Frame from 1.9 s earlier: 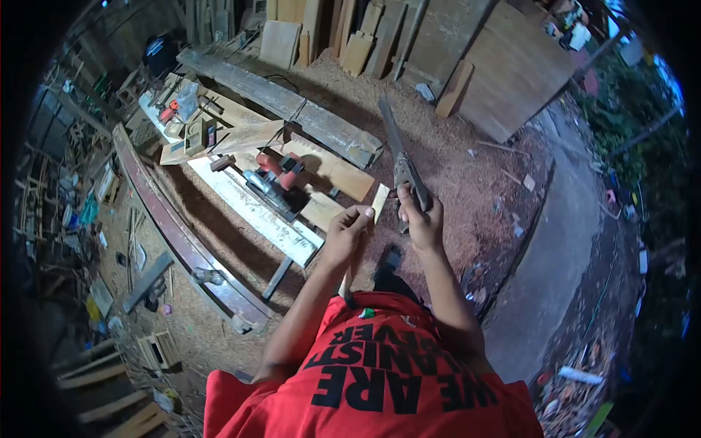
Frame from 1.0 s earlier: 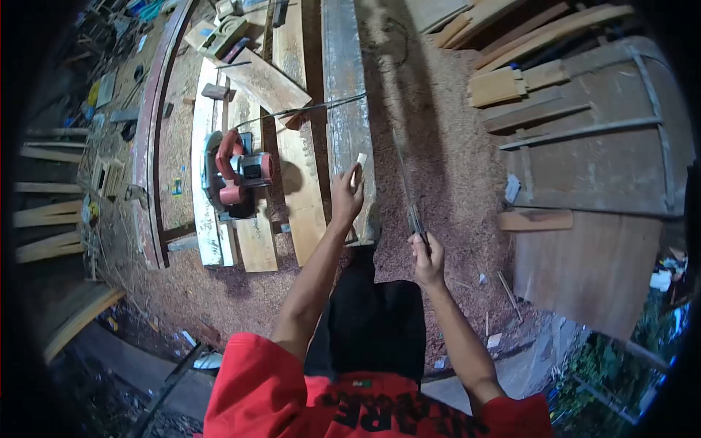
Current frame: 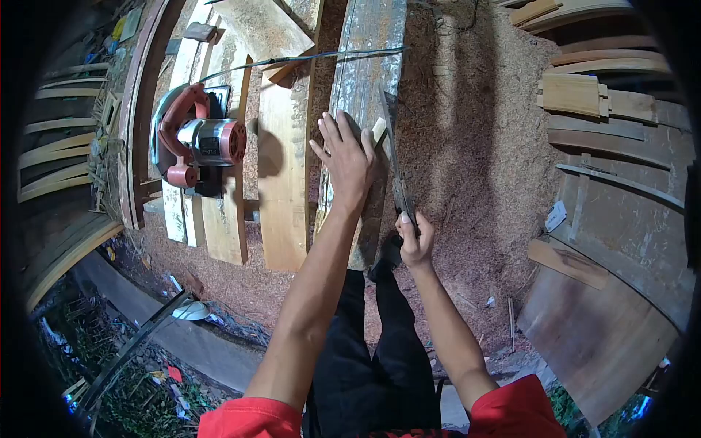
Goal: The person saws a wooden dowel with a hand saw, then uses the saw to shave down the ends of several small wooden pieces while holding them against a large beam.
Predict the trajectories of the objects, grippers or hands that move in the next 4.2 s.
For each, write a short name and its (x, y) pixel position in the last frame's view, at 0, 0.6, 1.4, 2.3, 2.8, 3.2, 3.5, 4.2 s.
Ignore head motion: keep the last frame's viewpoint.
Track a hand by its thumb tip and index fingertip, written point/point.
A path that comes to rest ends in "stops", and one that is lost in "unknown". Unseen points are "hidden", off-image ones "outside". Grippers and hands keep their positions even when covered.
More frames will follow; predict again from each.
hand saw: (396, 171) (405, 158) (400, 150) (408, 162) (405, 140) (408, 166) (407, 163) (407, 157)
thin pale wooden stick: (376, 135) (379, 131) (386, 112) (390, 105) stops
left hand: (363, 130)/(333, 112) (374, 153)/(370, 126) (381, 127)/(370, 96) (383, 137)/(385, 104) stops
right hand: (403, 215)/(399, 224) (410, 203)/(405, 214) (402, 189)/(399, 203) (415, 209)/(411, 222) (410, 187)/(410, 203) (410, 211)/(407, 217) (411, 209)/(408, 221) (413, 205)/(409, 217)

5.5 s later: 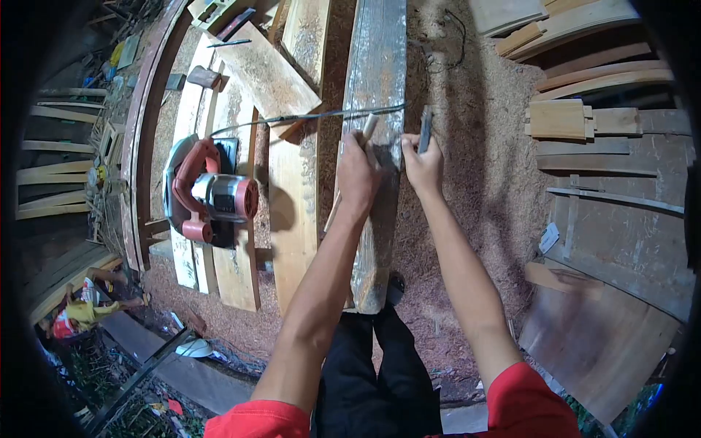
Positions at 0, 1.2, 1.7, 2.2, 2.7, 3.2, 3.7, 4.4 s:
hand saw: (426, 107) (442, 154) (430, 199) (411, 204) (413, 199) (405, 194) (398, 195) (405, 222)
thin pale wooden stick: (365, 136) (398, 174) (403, 172) (403, 172) (387, 167) stops
left hand: (371, 144)/(360, 137) (397, 186)/(393, 172) (397, 190)/(397, 167) (401, 190)/(394, 165) (386, 184)/(375, 158) (382, 186)/(387, 160) (380, 186)/(382, 164) (381, 184)/(382, 163)
right hand: (406, 140)/(410, 141) (412, 196)/(420, 202) (420, 242)/(419, 251) (414, 249)/(407, 258) (416, 246)/(411, 257) (409, 240)/(404, 251) (408, 239)/(406, 251) (416, 256)/(417, 268)

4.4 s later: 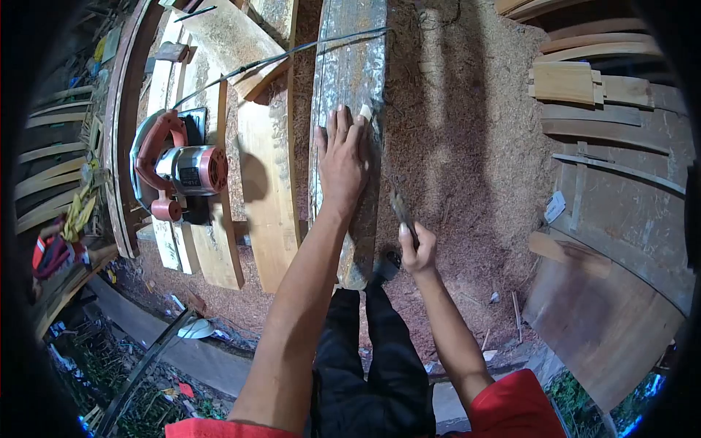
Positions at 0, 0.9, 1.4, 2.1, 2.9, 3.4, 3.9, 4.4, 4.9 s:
hand saw: (391, 184) (395, 174) (384, 141) (400, 160) (387, 161) (391, 167) (378, 138) (396, 167) (380, 135)
right hand: (404, 224)/(406, 238) (408, 219)/(407, 230) (403, 188)/(401, 203) (416, 210)/(417, 224) (399, 212)/(405, 216) (403, 215)/(405, 217) (392, 187)/(399, 194) (410, 220)/(410, 223) (398, 189)/(399, 194)

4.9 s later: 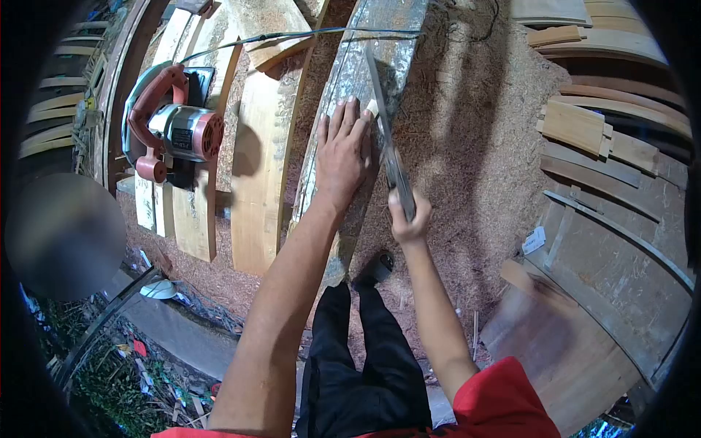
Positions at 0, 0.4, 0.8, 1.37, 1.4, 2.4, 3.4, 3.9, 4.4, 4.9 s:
hand saw: (388, 138) (400, 160) (391, 153) (399, 131) (399, 122) (393, 154) (391, 175) (393, 207) (390, 166) (393, 204)
thin pale wooden stick: (371, 109) (381, 116) (378, 113) hidden hidden (380, 128) (377, 149) stops
right hand: (393, 196)/(392, 201) (398, 216)/(397, 219) (386, 208)/(389, 216) (400, 185)/(400, 188) (400, 184)/(399, 188) (387, 208)/(388, 213) (385, 231)/(387, 237) (388, 259)/(387, 260) (390, 224)/(387, 226) (393, 258)/(391, 259)

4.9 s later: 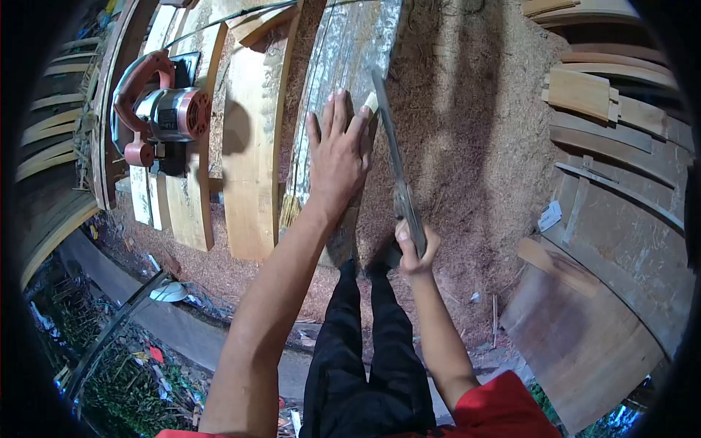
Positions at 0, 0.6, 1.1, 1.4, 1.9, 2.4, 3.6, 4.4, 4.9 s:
hand saw: (396, 169) (400, 164) (389, 126) (390, 128) (399, 174) (396, 154) (391, 136) (397, 161) (397, 152)
right hand: (401, 229)/(398, 232) (403, 226)/(401, 228) (392, 180)/(394, 184) (394, 194)/(395, 198) (400, 235)/(399, 234) (401, 221)/(400, 226) (397, 199)/(396, 203) (400, 222)/(400, 225) (400, 218)/(400, 220)

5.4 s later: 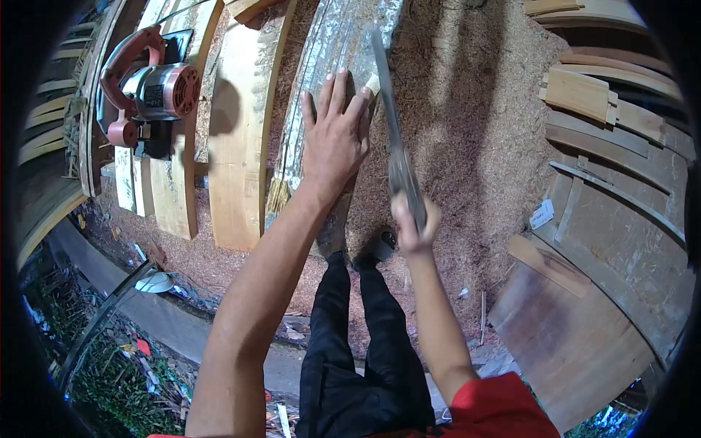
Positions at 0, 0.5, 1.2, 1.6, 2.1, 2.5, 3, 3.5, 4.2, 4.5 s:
hand saw: (394, 136) (399, 167) (393, 149) (384, 122) (391, 143) (397, 147) (389, 142) (393, 175) (402, 180) (420, 163)
thin pale wooden stick: (371, 87) (372, 86) (357, 77) (356, 84) (365, 97) (374, 94) (371, 88) (372, 87) (378, 93) (377, 97)
left hand: (362, 114)/(362, 92) (363, 113)/(363, 91) (355, 105)/(354, 84) (346, 95)/(336, 71) (363, 117)/(354, 85) (360, 131)/(373, 95) (360, 131)/(367, 87) (357, 123)/(367, 86) (360, 132)/(373, 96) (363, 125)/(363, 92)
right hand: (398, 206)/(396, 209) (399, 234)/(397, 234) (402, 215)/(402, 219) (392, 183)/(396, 192) (387, 207)/(388, 213) (390, 212)/(390, 214) (389, 207)/(391, 212) (394, 236)/(394, 238) (402, 232)/(402, 237) (415, 225)/(414, 230)

